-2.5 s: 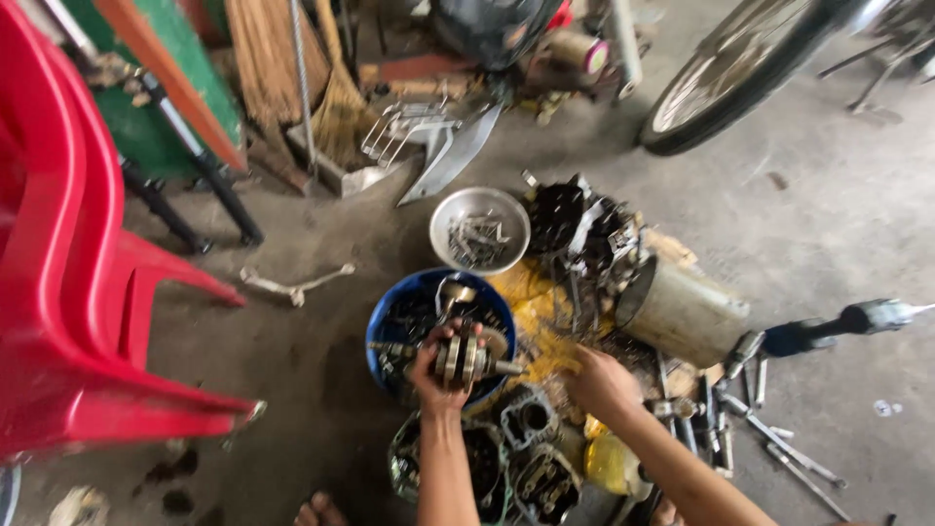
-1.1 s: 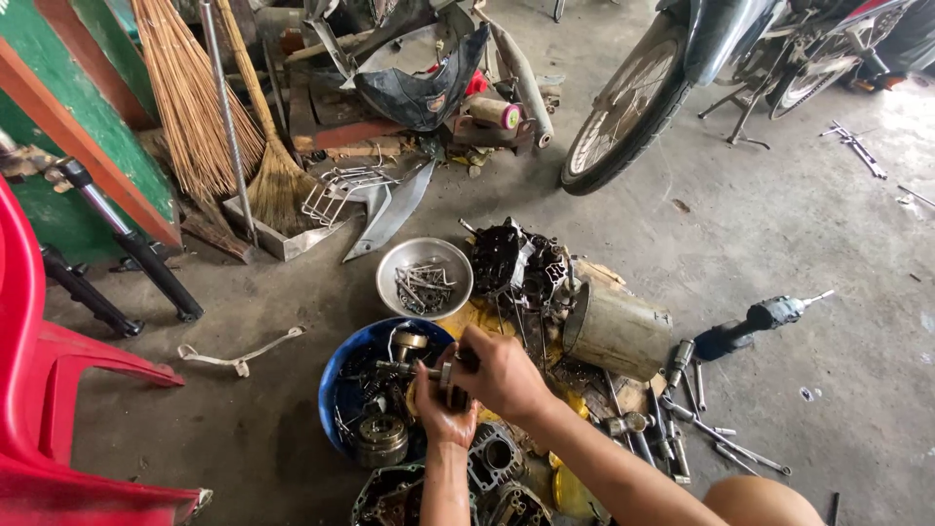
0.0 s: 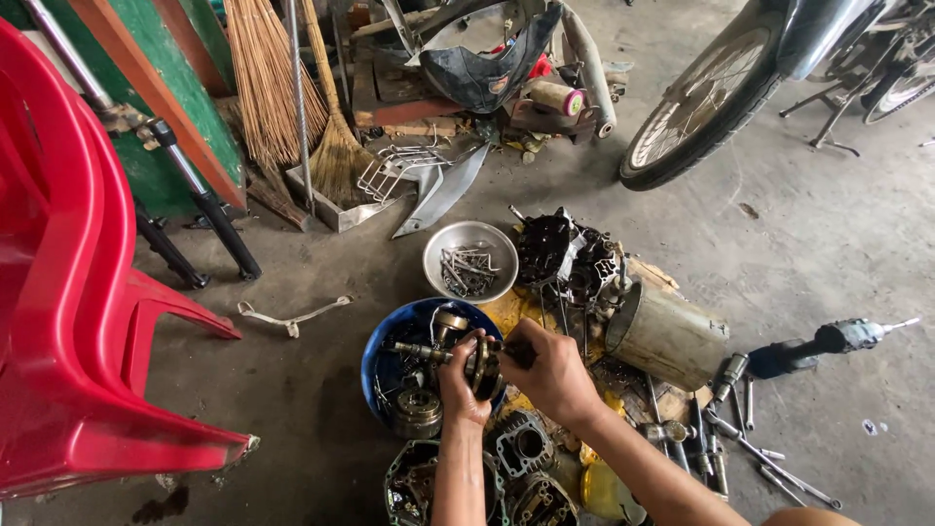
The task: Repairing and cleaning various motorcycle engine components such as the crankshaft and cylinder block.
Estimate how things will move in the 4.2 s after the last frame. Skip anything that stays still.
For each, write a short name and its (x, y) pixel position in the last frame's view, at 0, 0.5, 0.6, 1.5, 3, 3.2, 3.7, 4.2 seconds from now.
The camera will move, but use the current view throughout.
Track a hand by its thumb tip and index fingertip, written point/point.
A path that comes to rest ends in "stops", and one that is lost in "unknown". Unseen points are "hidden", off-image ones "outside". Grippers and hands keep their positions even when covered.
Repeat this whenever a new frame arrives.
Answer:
steel crankshaft: (481, 364) (499, 376) (504, 380) (494, 404) (526, 368) (560, 367) (544, 381) (472, 404)
left hand: (471, 340)/(481, 330) (470, 326)/(487, 332) (463, 315)/(450, 310) (603, 312)/(548, 195) (490, 284)/(475, 279) (455, 261)/(453, 264) (469, 348)/(542, 346) (426, 395)/(458, 362)
right hand: (503, 357)/(514, 347) (509, 360)/(507, 343) (510, 362)/(510, 347) (492, 392)/(496, 381) (545, 341)/(541, 324) (571, 324)/(575, 312) (578, 366)/(575, 342) (576, 385)/(577, 361)

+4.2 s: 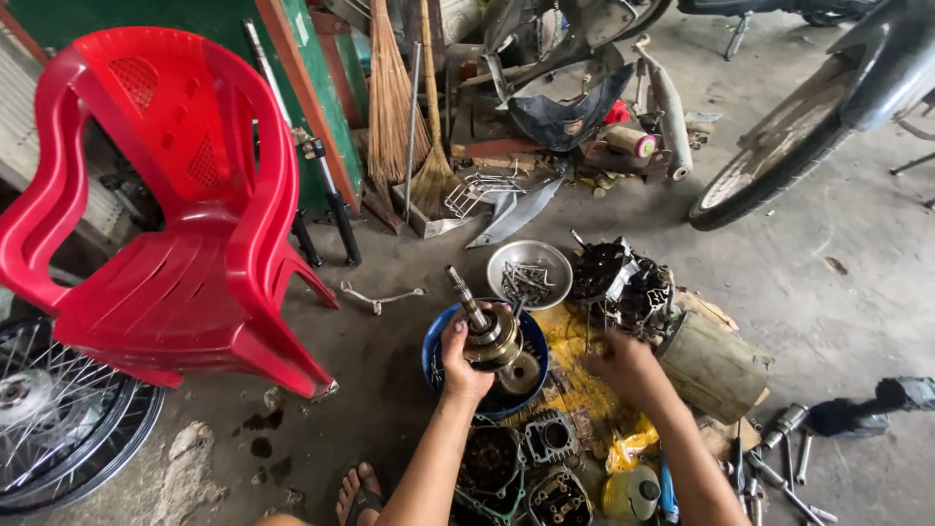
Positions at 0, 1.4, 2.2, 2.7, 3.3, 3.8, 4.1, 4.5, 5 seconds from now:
steel crankshaft: (491, 336) (506, 336) (515, 343) (511, 346) (510, 348) (500, 349) (489, 347) (486, 350) (480, 343)
plastic bottle of yellow liquid: (631, 494) (642, 303) (593, 232) (566, 237) (543, 251) (526, 265) (538, 267) (519, 281) (529, 285)
left hand: (459, 321)/(486, 307) (470, 310)/(498, 307) (491, 318)/(508, 322) (490, 318)/(507, 326) (488, 322)/(507, 334) (478, 328)/(496, 321) (469, 328)/(497, 319) (473, 334)/(485, 333) (476, 333)/(484, 321)
right hand: (587, 363)/(593, 346) (648, 297)/(641, 313) (549, 259)/(566, 240) (529, 267)/(541, 247) (514, 284)/(518, 271) (504, 302)/(509, 282) (511, 299)/(516, 277) (500, 318)/(504, 295) (508, 316)/(517, 288)

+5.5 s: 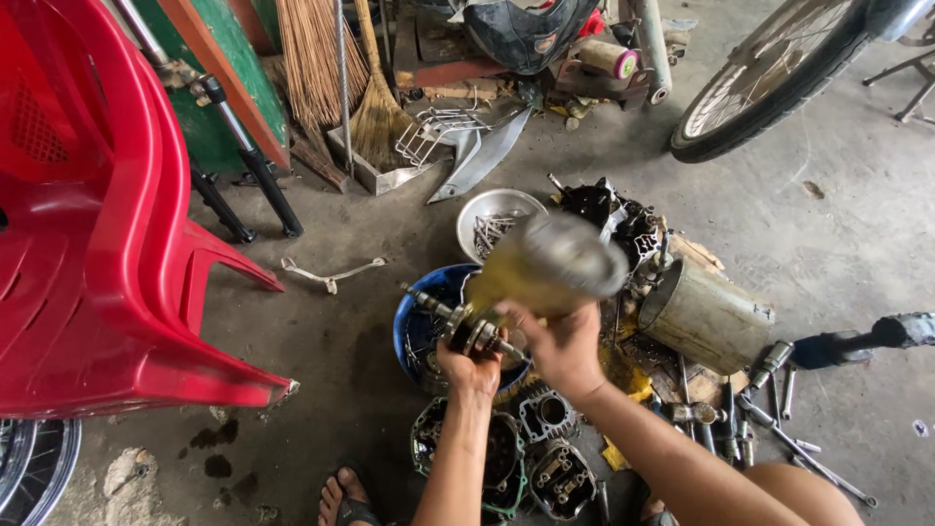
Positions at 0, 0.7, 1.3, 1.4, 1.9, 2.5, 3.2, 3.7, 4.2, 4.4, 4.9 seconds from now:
steel crankshaft: (472, 330) (438, 346) (435, 351) (436, 347) (440, 346) (450, 351) (383, 328) (353, 351) (363, 358) stops
plastic bottle of yellow liquid: (548, 270) (616, 320) (600, 387) (613, 415) (615, 438) (623, 438) stops
left hand: (450, 328)/(468, 309) (415, 337)/(447, 321) (406, 343)/(445, 326) (409, 339)/(445, 323) (406, 336)/(445, 317) (414, 342)/(455, 323) (336, 309)/(333, 301) (264, 335)/(264, 326) (263, 337)/(271, 326) (296, 320)/(302, 310) (424, 304)/(431, 302)
right hand: (506, 309)/(526, 276) (628, 310)/(623, 319) (627, 389)/(637, 373) (625, 409)/(634, 396) (609, 443)/(622, 416) (486, 338)/(475, 316) (388, 322)/(373, 318) (362, 356)/(363, 355) (388, 344)/(381, 337) (427, 345)/(428, 333) (519, 417)/(555, 368)

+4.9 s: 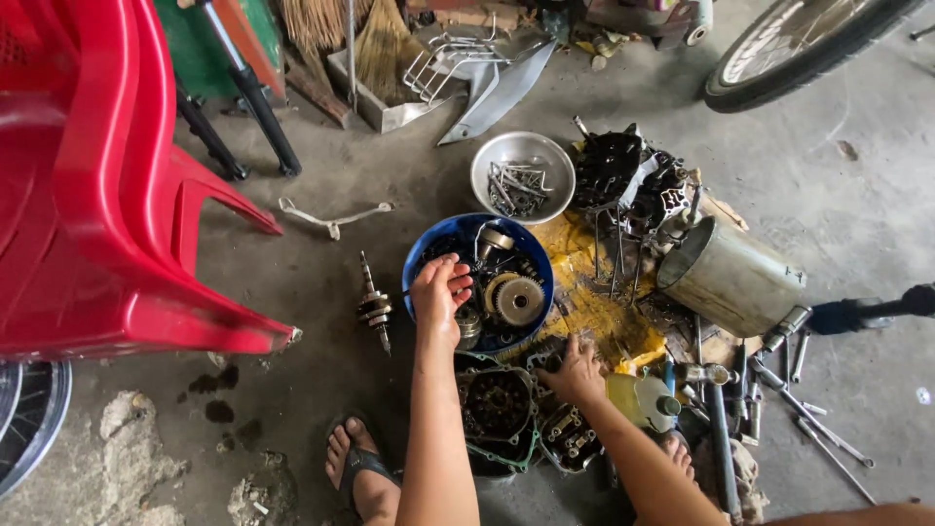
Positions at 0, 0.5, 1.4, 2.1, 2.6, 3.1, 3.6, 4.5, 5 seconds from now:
plastic bottle of yellow liquid: (641, 402) (641, 402) (641, 402) (645, 416) (719, 183) (639, 252) (612, 299) (584, 335) (574, 319)
finned engine cylinder block: (552, 373) (567, 352) (556, 281) (521, 298) (500, 286) (510, 293) (501, 298) (521, 274) (509, 282)
left hand: (448, 259)/(454, 258) (483, 276)/(487, 277) (524, 284)/(536, 273) (470, 285)/(482, 287) (479, 279)/(491, 277) (482, 288)/(496, 281) (463, 295)/(478, 308) (478, 292)/(512, 287) (462, 285)/(497, 280)
right hand: (534, 378)/(573, 331) (551, 367)/(592, 330) (593, 267)/(615, 230) (612, 366)/(633, 369) (682, 224)/(680, 215) (600, 281)/(603, 249) (565, 342)/(568, 312) (544, 355)/(558, 288) (548, 343)/(551, 295)

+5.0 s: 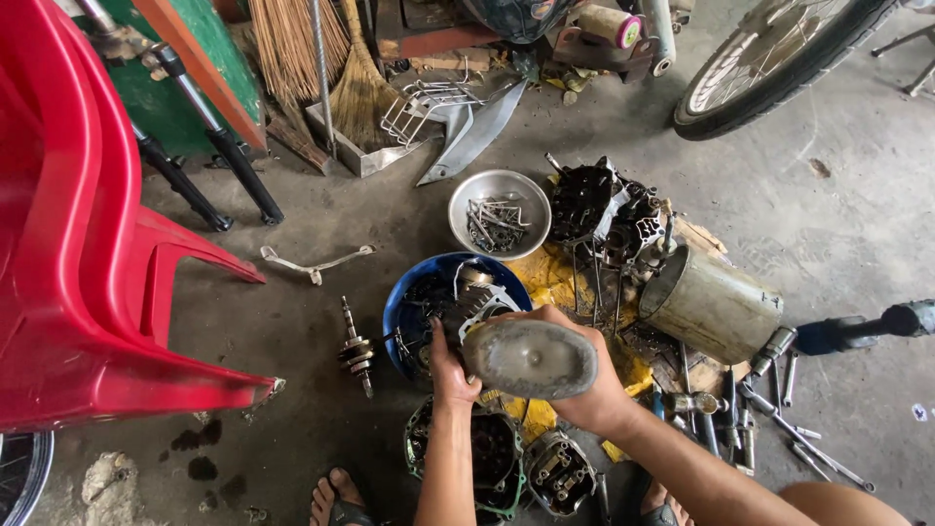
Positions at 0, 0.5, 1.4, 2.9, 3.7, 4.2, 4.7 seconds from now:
plastic bottle of yellow liquid: (527, 358) (550, 360) (532, 330) (561, 313) (554, 308) (535, 302) (547, 319)
finned engine cylinder block: (479, 316) (461, 324) (474, 320) (473, 321) (470, 304) (474, 318) (486, 316)
left hand: (435, 321)/(470, 313) (424, 331)/(449, 320) (445, 310)/(459, 321) (447, 307)/(460, 307) (491, 336)/(487, 320) (505, 353)/(509, 345) (516, 352)/(510, 340)
right hand: (507, 382)/(508, 333) (502, 369)/(516, 323) (516, 346)/(522, 309) (550, 337)/(533, 311) (524, 342)/(524, 314) (513, 338)/(526, 298) (527, 340)/(532, 313)

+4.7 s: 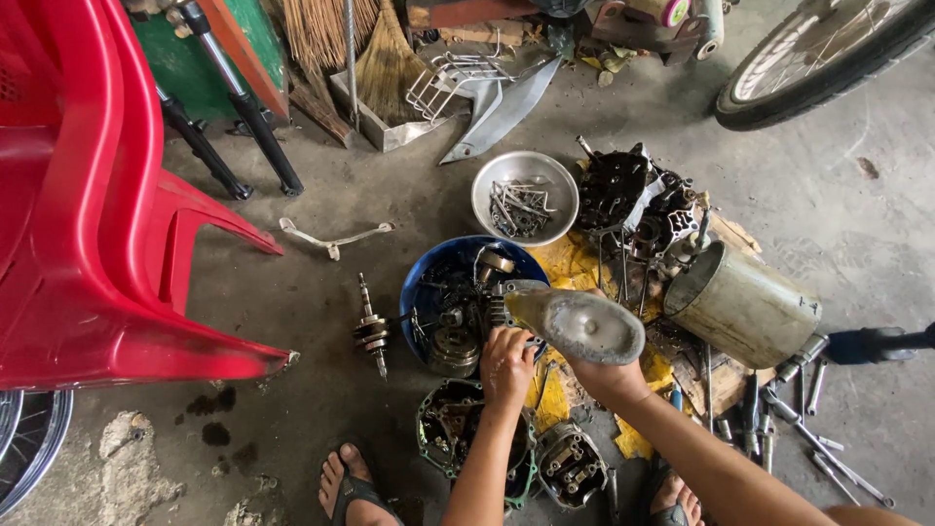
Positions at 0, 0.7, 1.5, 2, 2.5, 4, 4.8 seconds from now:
plastic bottle of yellow liquid: (577, 323) (558, 325) (555, 320) (547, 314) (549, 321) (603, 275) (581, 353)
finned engine cylinder block: (504, 308) (509, 307) (507, 313) (509, 328) (505, 304) (514, 317) (486, 324)
left hand: (532, 347)/(527, 335) (532, 346)/(503, 320) (521, 352)/(490, 319) (527, 353)/(497, 317) (537, 350)/(515, 320) (521, 327)/(505, 314) (449, 325)/(476, 311)
right hand: (549, 339)/(556, 312) (541, 340)/(553, 306) (529, 345)/(542, 309) (542, 339)/(546, 308) (531, 336)/(542, 296) (560, 311)/(581, 264) (559, 370)/(554, 333)

